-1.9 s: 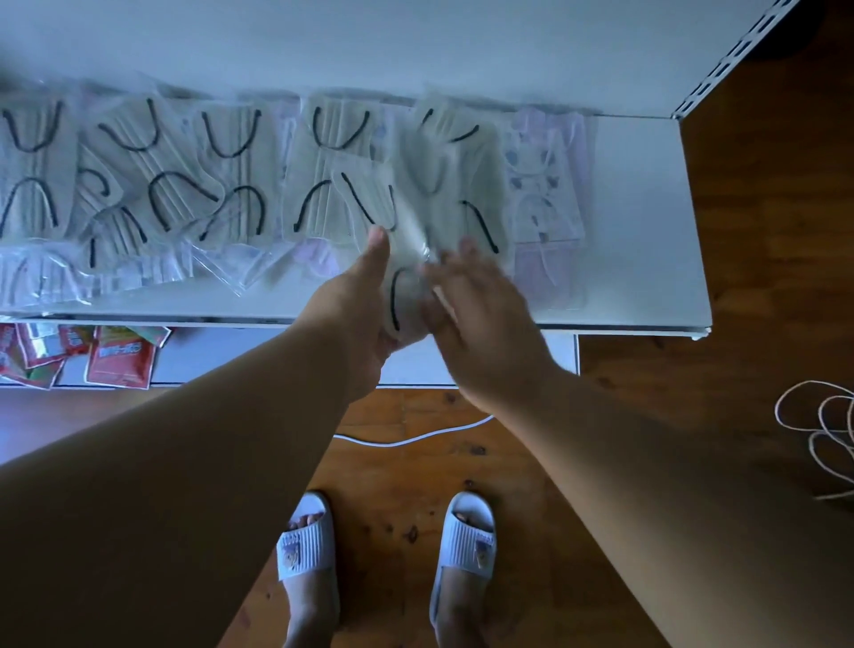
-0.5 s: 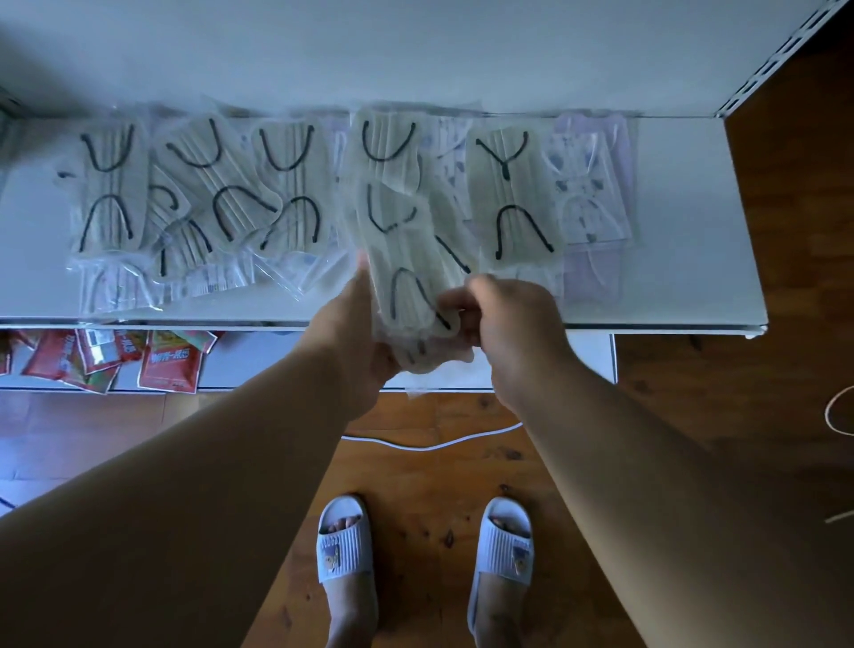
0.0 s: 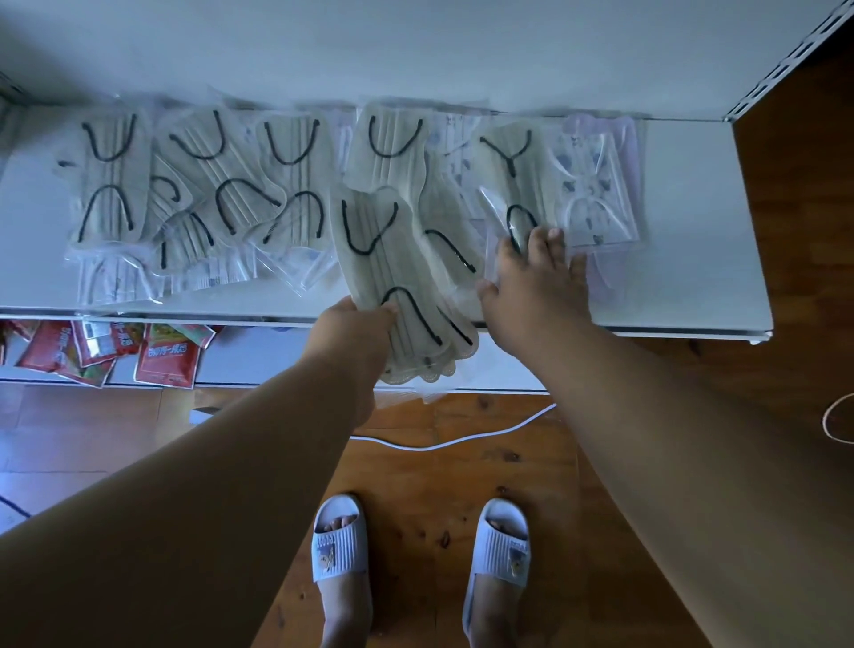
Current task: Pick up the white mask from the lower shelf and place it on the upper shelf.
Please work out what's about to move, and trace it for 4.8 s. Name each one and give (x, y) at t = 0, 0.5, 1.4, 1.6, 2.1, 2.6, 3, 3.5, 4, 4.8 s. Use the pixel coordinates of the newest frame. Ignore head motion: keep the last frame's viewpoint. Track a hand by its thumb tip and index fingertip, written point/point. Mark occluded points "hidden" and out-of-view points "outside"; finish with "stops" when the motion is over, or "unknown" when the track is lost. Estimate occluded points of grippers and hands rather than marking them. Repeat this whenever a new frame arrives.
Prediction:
stack of white masks with black loops: (398, 281) (346, 271) (309, 309) (300, 324) (278, 323) (221, 321) (171, 340) (115, 367) (118, 329) (150, 308)
left hand: (391, 303)/(394, 306) (342, 297)/(345, 299) (317, 333)/(311, 335) (296, 346)/(294, 344) (261, 341)/(264, 342) (224, 363)/(226, 349) (139, 426)/(157, 389) (112, 366)/(116, 362) (108, 321)/(114, 322) (151, 302)/(138, 308)
right hand: (491, 277)/(512, 236) (414, 300)/(404, 262) (356, 339)/(356, 314) (342, 278)/(340, 238) (353, 247)/(383, 217) (292, 317)/(311, 372) (169, 375)/(295, 301) (190, 302)/(210, 250) (215, 225)/(247, 225) (261, 257)/(299, 217)

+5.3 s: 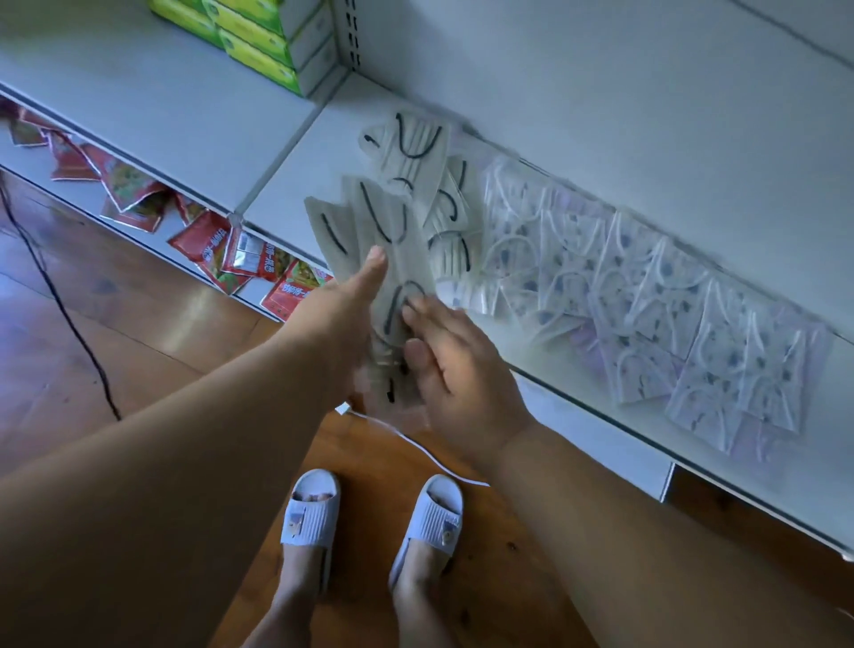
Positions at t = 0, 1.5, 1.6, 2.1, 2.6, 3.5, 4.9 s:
stack of white masks with black loops: (380, 281) (312, 268) (317, 265) (326, 252) (328, 263) (345, 431) hidden
left hand: (386, 254)/(393, 288) (320, 270)/(311, 269) (325, 264)/(318, 265) (333, 261)/(327, 258) (328, 274)/(323, 264) (291, 417)/(319, 423) unknown
right hand: (411, 339)/(408, 313) (415, 243)/(436, 213) (413, 228)/(431, 212) (363, 275)/(359, 263) (421, 247)/(443, 227) (365, 440)/(364, 433) unknown

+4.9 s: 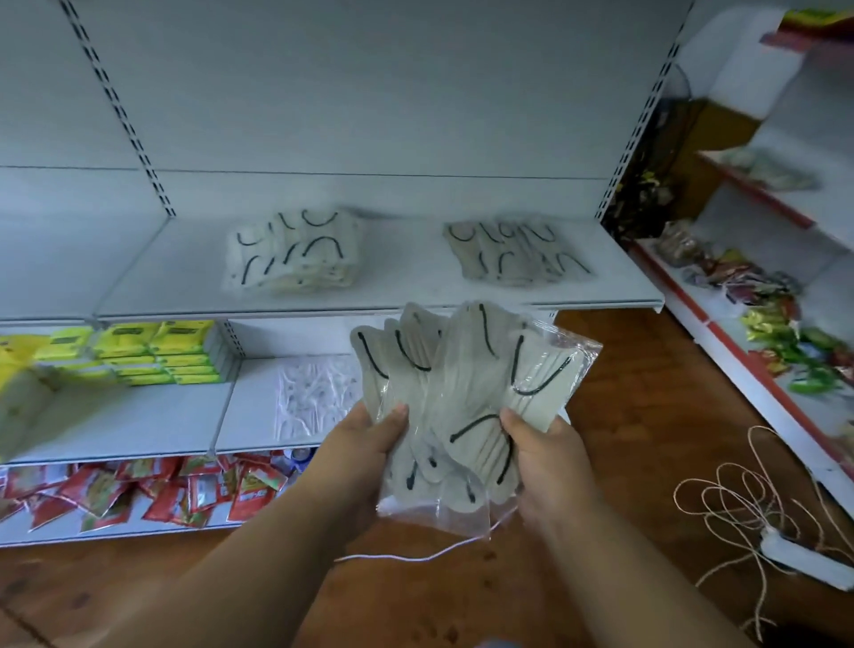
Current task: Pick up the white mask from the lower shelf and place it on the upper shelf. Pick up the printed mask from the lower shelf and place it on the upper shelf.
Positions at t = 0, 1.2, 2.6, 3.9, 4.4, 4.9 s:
stack of white masks with black loops: (460, 408) (508, 249) (440, 257) hidden hidden hidden
left hand: (410, 410)/(418, 408) (495, 255)/(452, 238) (292, 470)/(292, 449) (265, 429)/(267, 430) unknown
right hand: (498, 409)/(497, 401) (555, 240)/(567, 229) (335, 420)/(338, 416) (283, 431)/(274, 432) (294, 429)/(297, 412) (289, 415)/(299, 402)

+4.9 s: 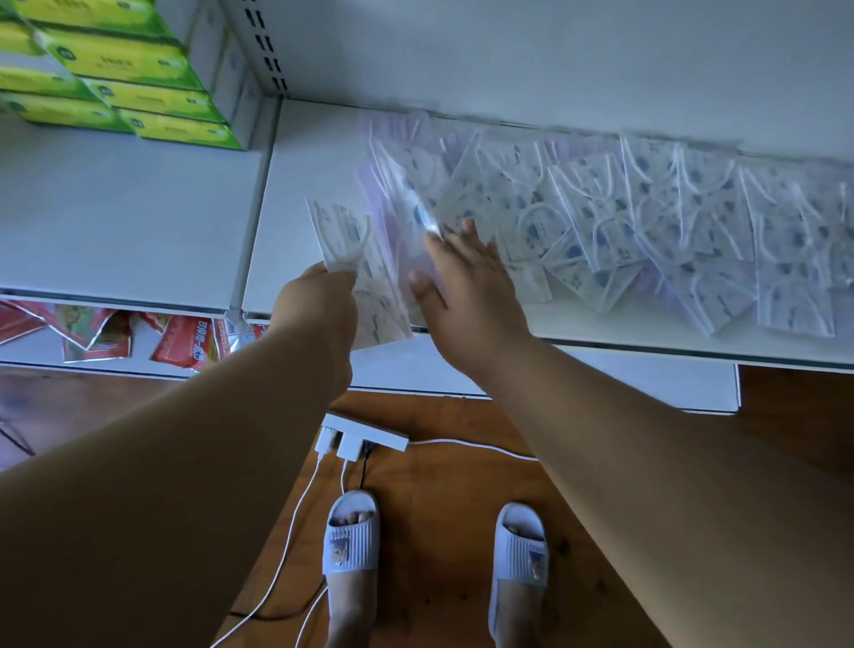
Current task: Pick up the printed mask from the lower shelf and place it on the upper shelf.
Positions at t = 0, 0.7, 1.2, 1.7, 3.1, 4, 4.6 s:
stack of printed masks: (358, 274) (385, 266) (383, 277) (407, 288) (472, 273) (510, 272) (498, 279)
left hand: (350, 268)/(345, 267) (381, 269)/(384, 274) (378, 287)/(351, 274) (393, 297)/(386, 285) (462, 291)/(463, 285) (501, 299)/(492, 295) (502, 295)/(496, 286)
right hand: (416, 269)/(428, 234) (476, 247)/(465, 235) (487, 310)/(477, 269) (520, 286)/(513, 288) (543, 289)/(517, 282) (571, 296)/(560, 254) (580, 327)/(558, 300)

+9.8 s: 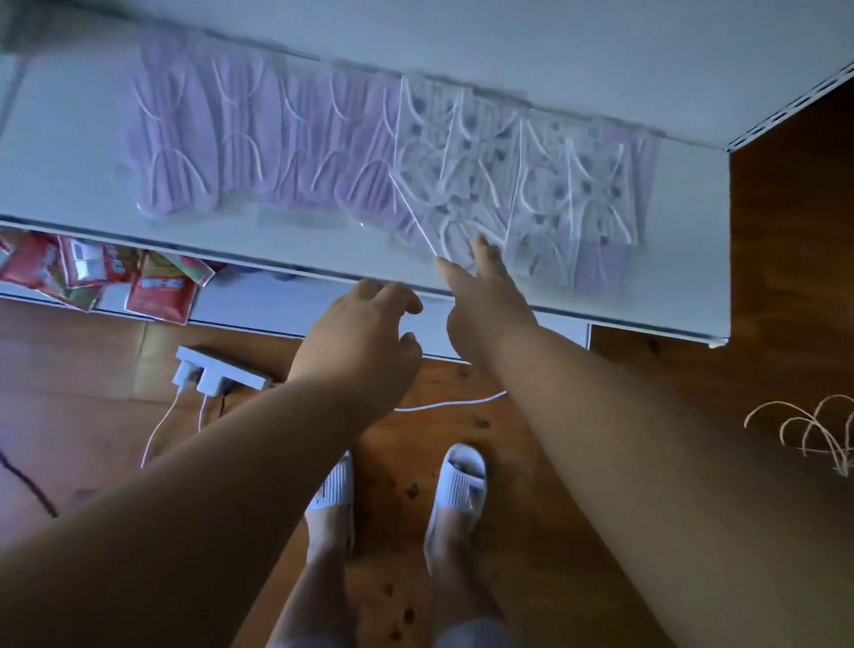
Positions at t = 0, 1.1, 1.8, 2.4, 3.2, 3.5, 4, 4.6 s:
stack of printed masks: hidden (354, 212) (349, 210) (430, 232) (474, 237) (478, 227) (466, 240) (440, 265)
left hand: (406, 326)/(416, 298) (370, 222)/(368, 225) (350, 222)/(348, 226) (425, 248)/(428, 251) (471, 255)/(469, 247) (486, 210)/(485, 238) (469, 255)/(458, 254) (429, 280)/(437, 280)
right hand: (472, 304)/(439, 257) (450, 215)/(459, 179) (421, 190)/(430, 170) (510, 273)/(531, 236) (556, 239)/(577, 217) (498, 269)/(496, 243) (530, 234)/(552, 204) (477, 286)/(479, 274)

